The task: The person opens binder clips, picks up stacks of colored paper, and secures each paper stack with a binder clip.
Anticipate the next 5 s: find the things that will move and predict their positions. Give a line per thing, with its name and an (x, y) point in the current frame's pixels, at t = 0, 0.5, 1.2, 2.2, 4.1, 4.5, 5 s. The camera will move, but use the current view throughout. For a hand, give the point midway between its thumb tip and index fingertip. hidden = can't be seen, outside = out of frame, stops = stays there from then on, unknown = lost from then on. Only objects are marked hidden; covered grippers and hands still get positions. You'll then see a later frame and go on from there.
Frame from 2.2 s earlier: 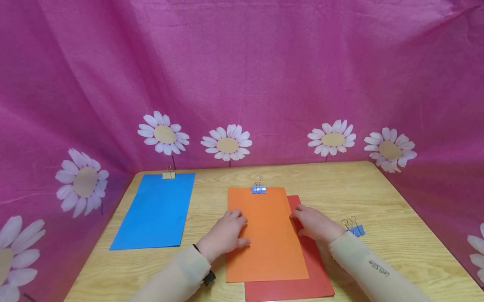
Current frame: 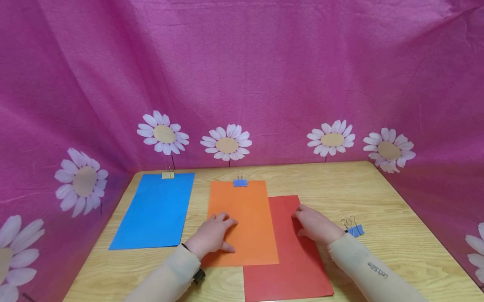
orange paper stack with blue clip: (240, 221) (231, 216) (222, 211) (215, 208) stops
left hand: (240, 233) (233, 227) (226, 221) (218, 217) (229, 222) (248, 228) (256, 229)

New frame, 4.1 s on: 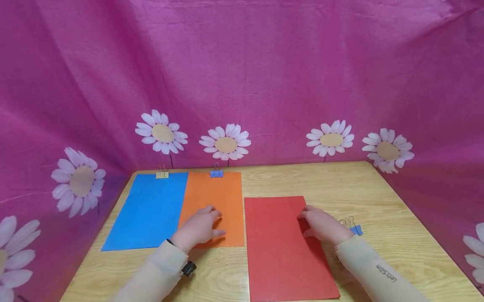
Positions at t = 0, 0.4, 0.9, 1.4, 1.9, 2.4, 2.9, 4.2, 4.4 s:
left hand: (228, 222) (247, 228) (255, 229) (256, 231) (256, 231) (259, 231) (260, 231) (261, 227) (261, 226)

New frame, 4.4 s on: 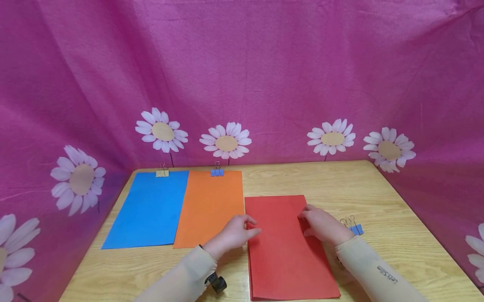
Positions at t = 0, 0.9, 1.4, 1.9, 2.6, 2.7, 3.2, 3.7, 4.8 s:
left hand: (261, 225) (257, 207) (257, 205) (258, 203) (258, 203) (259, 208) (260, 221) (258, 226) (260, 226)

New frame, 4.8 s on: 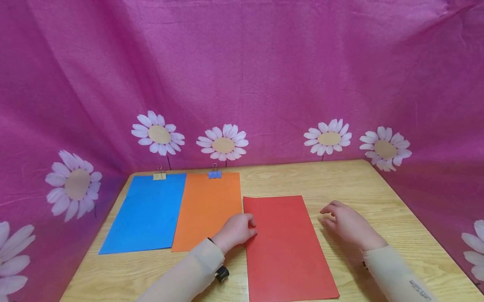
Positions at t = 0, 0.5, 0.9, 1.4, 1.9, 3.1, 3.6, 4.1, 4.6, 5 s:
blue binder clip: (352, 228) (352, 228) (350, 231) (348, 230) (342, 224) (335, 222) stops
left hand: (258, 227) (258, 227) (256, 225) (255, 225) (255, 224) (250, 214) (252, 221) stops
right hand: (323, 215) (342, 214) (345, 217) (344, 218) (341, 217) (340, 222) (340, 222) (335, 214) (334, 218) (332, 219)

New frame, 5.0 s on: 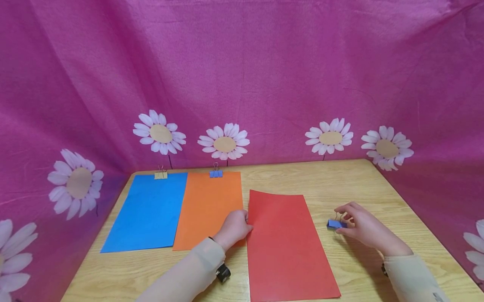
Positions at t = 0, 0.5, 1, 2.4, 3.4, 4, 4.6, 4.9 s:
blue binder clip: (336, 224) (335, 223) (321, 213) (286, 190) (280, 191) stops
right hand: (334, 219) (332, 217) (322, 208) (291, 185) (282, 185) stops

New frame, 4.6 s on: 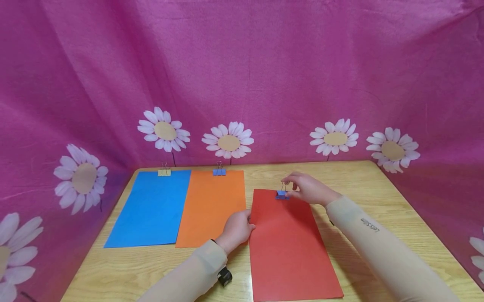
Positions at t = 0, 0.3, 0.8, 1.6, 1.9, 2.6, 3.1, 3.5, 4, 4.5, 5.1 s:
red paper stack: (288, 242) (288, 241) (288, 241) (288, 241) (288, 241) (287, 242) (287, 242) (287, 243) (287, 242) (286, 240) (283, 232)
left hand: (258, 221) (258, 221) (258, 219) (258, 220) (257, 221) (256, 222) (254, 220) (253, 218) (248, 232) stops
right hand: (285, 187) (284, 185) (284, 185) (291, 219) (291, 234) (292, 240) (291, 240) (291, 240) (293, 243) (291, 245) (288, 236)

